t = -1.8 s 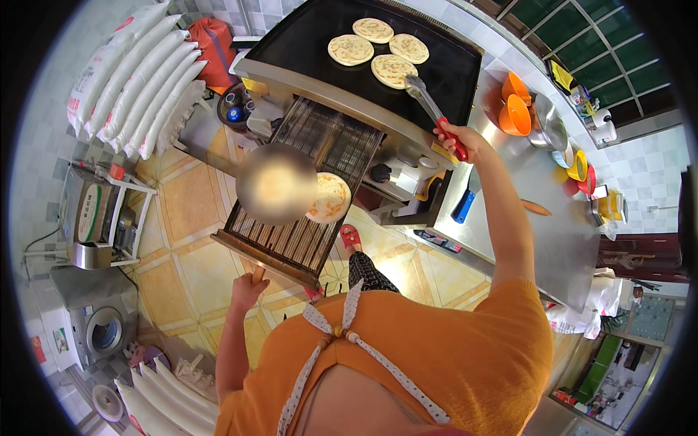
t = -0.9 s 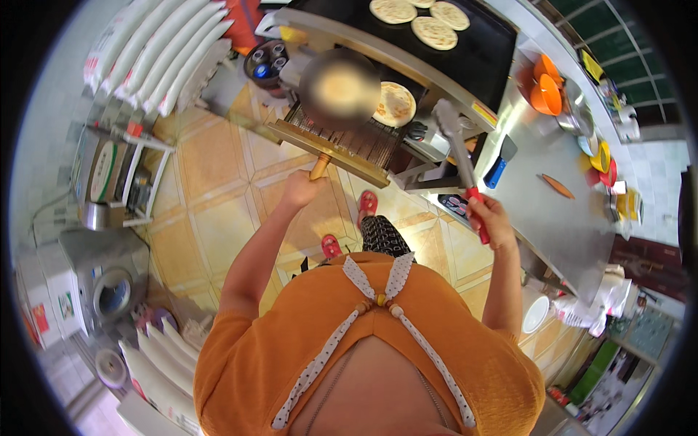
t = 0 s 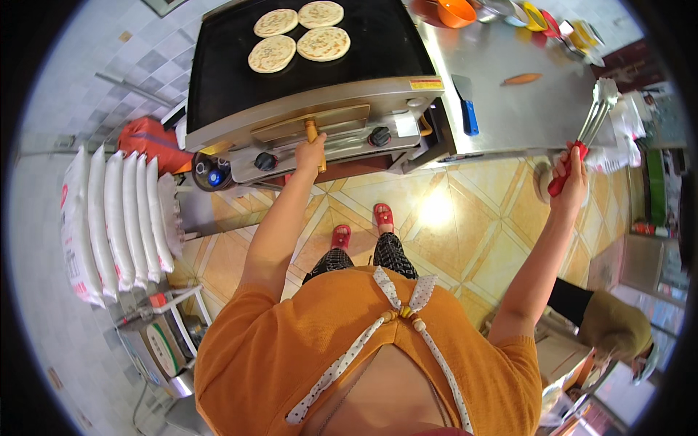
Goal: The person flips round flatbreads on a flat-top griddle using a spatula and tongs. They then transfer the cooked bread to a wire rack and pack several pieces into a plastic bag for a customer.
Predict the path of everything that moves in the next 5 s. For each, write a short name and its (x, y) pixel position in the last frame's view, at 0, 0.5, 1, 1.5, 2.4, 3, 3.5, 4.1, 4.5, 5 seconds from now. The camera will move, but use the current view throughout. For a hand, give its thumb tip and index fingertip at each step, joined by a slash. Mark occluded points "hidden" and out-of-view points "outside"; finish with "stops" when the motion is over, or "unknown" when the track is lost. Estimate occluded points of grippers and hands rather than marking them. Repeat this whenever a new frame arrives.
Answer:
metal tongs with red handles: (586, 134) (462, 208) (404, 250) (387, 236) (345, 224) (338, 199) (373, 194) (373, 187) (389, 188) (373, 181)
oven drawer rack with wooden handle: (316, 143) (322, 145) (327, 191) (330, 210) (332, 207) (334, 204) (332, 206) (333, 216) stops
round flatbread: hidden hidden (300, 173) (300, 173) (297, 211) (306, 248) stops
round flatbread: hidden hidden (343, 180) (349, 210) (353, 238) stops
round flatbread: hidden hidden (297, 169) (297, 169) (297, 169) (294, 174) (299, 199) stops
round flatbread: hidden hidden (341, 156) (341, 156) (341, 156) (341, 156) (341, 156) (341, 164) (345, 185) (345, 185)
left hand: (324, 133)/(322, 148) (335, 150)/(334, 159) (351, 253)/(351, 259) (357, 282)/(356, 290) (360, 284)/(358, 291) (362, 289)/(359, 295) (361, 289)/(359, 295) (357, 299)/(355, 306) stops
right hand: (574, 149)/(564, 140) (462, 221)/(456, 218) (415, 271)/(416, 273) (397, 251)/(394, 250) (372, 246)/(373, 236) (351, 210)/(351, 215) (397, 219)/(405, 210) (398, 219)/(401, 213) (410, 214)/(420, 208) (377, 189)/(372, 196)

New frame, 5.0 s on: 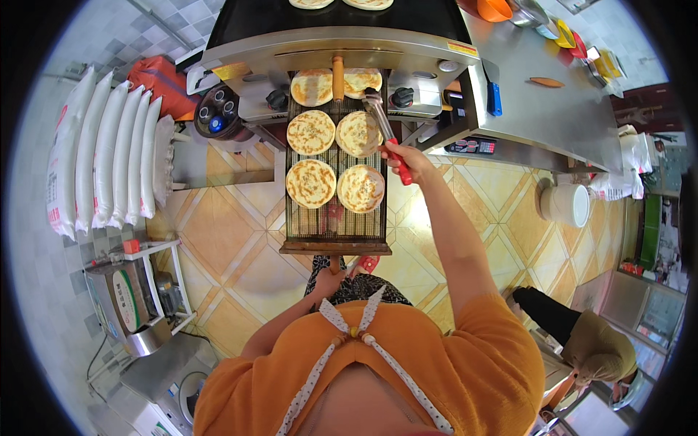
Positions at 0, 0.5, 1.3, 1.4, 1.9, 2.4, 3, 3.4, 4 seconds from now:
metal tongs with red handles: (387, 135) (386, 126) (413, 130) (386, 147) (342, 129) (346, 121) (362, 142) (397, 149) (396, 162)
round flatbread: (361, 83) (361, 85) (360, 84) (360, 84) (360, 84) (360, 84) (360, 84) (360, 84) (362, 106)
right hand: (390, 143)/(383, 151) (383, 135)/(379, 144) (426, 156)/(431, 147) (397, 167)/(400, 164) (350, 143)/(343, 147) (377, 149)/(379, 142) (368, 157)/(369, 160) (396, 163)/(396, 167) (404, 177)/(394, 181)

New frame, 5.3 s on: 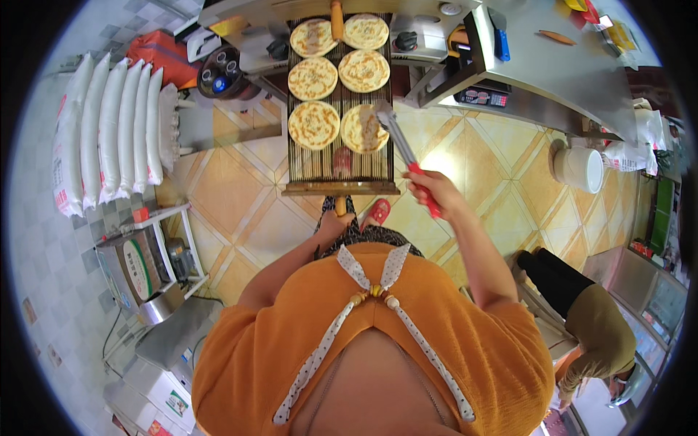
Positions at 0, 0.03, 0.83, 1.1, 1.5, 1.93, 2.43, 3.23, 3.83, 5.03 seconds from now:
metal tongs with red handles: (407, 158) (413, 164) (401, 165) (438, 158) (415, 101) (383, 155) (381, 134) (351, 110) (399, 168) (351, 64)
round flatbread: (364, 129) (364, 129) (364, 110) (359, 132) (357, 105) stops
round flatbread: (313, 78) (313, 78) (313, 78) (313, 78) (313, 78) (313, 78) (313, 78) (312, 72) (317, 156) (317, 156)
right hand: (413, 177)/(408, 179) (422, 188)/(418, 188) (409, 184)/(401, 186) (459, 173)/(456, 173) (441, 123)/(444, 123) (424, 169)/(426, 160) (400, 159)/(403, 156) (355, 122)/(353, 130) (407, 187)/(398, 191) (352, 69)/(348, 79)

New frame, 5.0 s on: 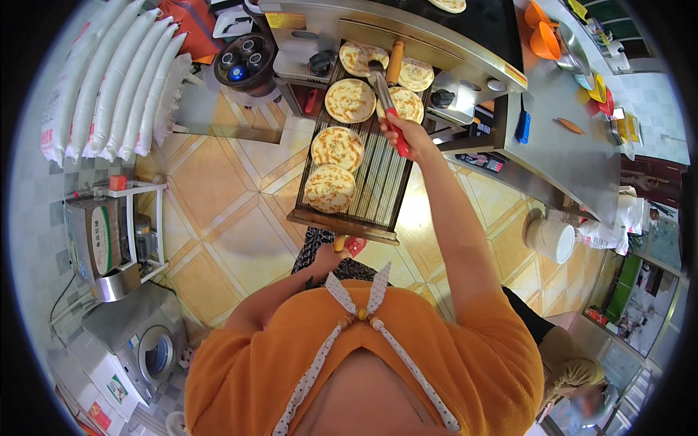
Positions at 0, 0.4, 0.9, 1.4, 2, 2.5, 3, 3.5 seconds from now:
metal tongs with red handles: (389, 109) (399, 197) (406, 207) (423, 214) (481, 205) (510, 195) (517, 148) (528, 105)
oven drawer rack with wooden handle: (365, 147) (363, 147) (362, 151) (360, 144) (373, 121) (374, 81) (369, 80) (407, 68)
round flatbread: (329, 189) (329, 189) (329, 189) (362, 176) (401, 110) hidden hidden hidden
round flatbread: (363, 59) (360, 139) (352, 99) (352, 99) (352, 99) hidden hidden hidden
left hand: (351, 255)/(340, 259) (349, 255)/(338, 260) (348, 254)/(338, 257) (344, 253)/(338, 260) (362, 200)/(356, 206) (383, 103)/(377, 106) (377, 84)/(368, 95) (413, 135)/(409, 131)
right hand: (389, 115)/(382, 122) (412, 213)/(399, 219) (419, 228)/(412, 229) (440, 235)/(434, 233) (480, 233)/(477, 234) (498, 216)/(500, 216) (507, 167)/(513, 172) (521, 118)/(525, 127)

